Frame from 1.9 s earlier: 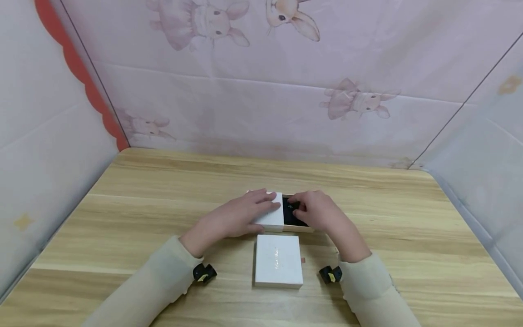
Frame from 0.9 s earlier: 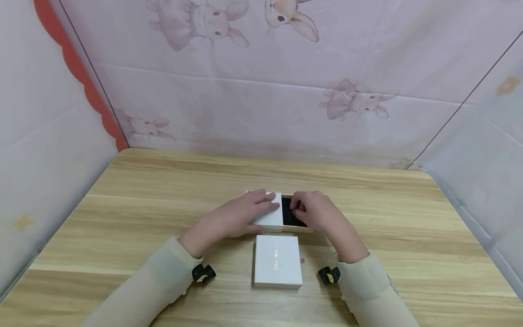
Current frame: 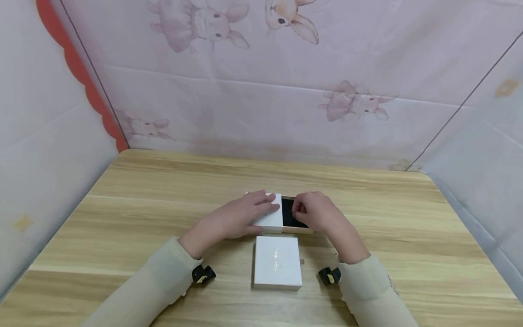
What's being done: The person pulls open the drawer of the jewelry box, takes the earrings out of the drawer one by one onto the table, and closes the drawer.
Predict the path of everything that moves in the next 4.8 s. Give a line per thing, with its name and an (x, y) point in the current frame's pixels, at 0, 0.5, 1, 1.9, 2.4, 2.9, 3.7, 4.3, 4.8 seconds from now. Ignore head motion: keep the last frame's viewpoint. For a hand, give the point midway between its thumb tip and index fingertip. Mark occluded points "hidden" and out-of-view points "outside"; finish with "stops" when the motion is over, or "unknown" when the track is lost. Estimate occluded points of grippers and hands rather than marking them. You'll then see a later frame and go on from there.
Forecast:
small earring: (293, 213) (294, 211) (299, 208) (309, 206) (314, 208) (319, 211) (324, 212) stops
right hand: (291, 215) (293, 214) (297, 212) (309, 206) (314, 206) (320, 210) (325, 217) stops

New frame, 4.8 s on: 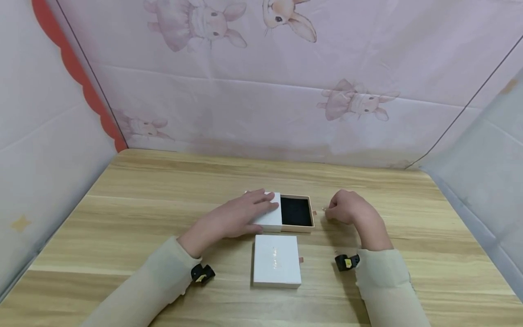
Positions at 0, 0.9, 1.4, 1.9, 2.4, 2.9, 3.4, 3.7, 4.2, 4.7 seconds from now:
right hand: (328, 216) (313, 211) (312, 214) (312, 214) (312, 215) (312, 217) (312, 217) (312, 218) (310, 217) (307, 216)

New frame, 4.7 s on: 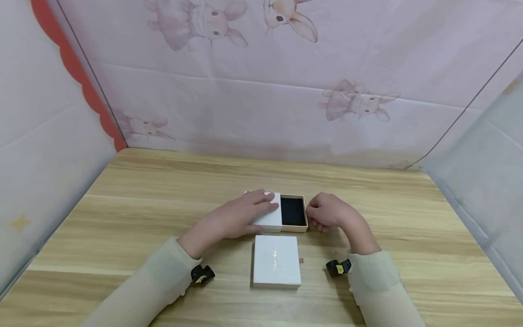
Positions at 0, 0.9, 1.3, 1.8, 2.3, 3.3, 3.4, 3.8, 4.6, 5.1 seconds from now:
right hand: (307, 217) (304, 217) (303, 217) (303, 217) (300, 216) (299, 216) (298, 216) (298, 217) stops

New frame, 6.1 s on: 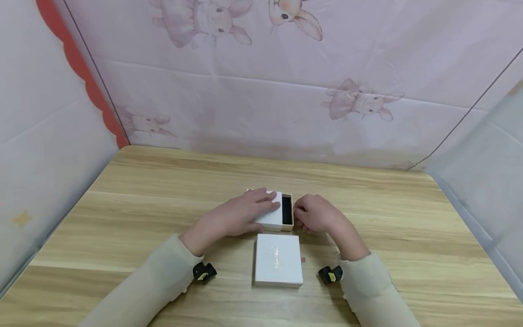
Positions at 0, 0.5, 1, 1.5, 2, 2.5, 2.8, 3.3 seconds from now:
right hand: (292, 216) (288, 216) (286, 216) (283, 216) stops

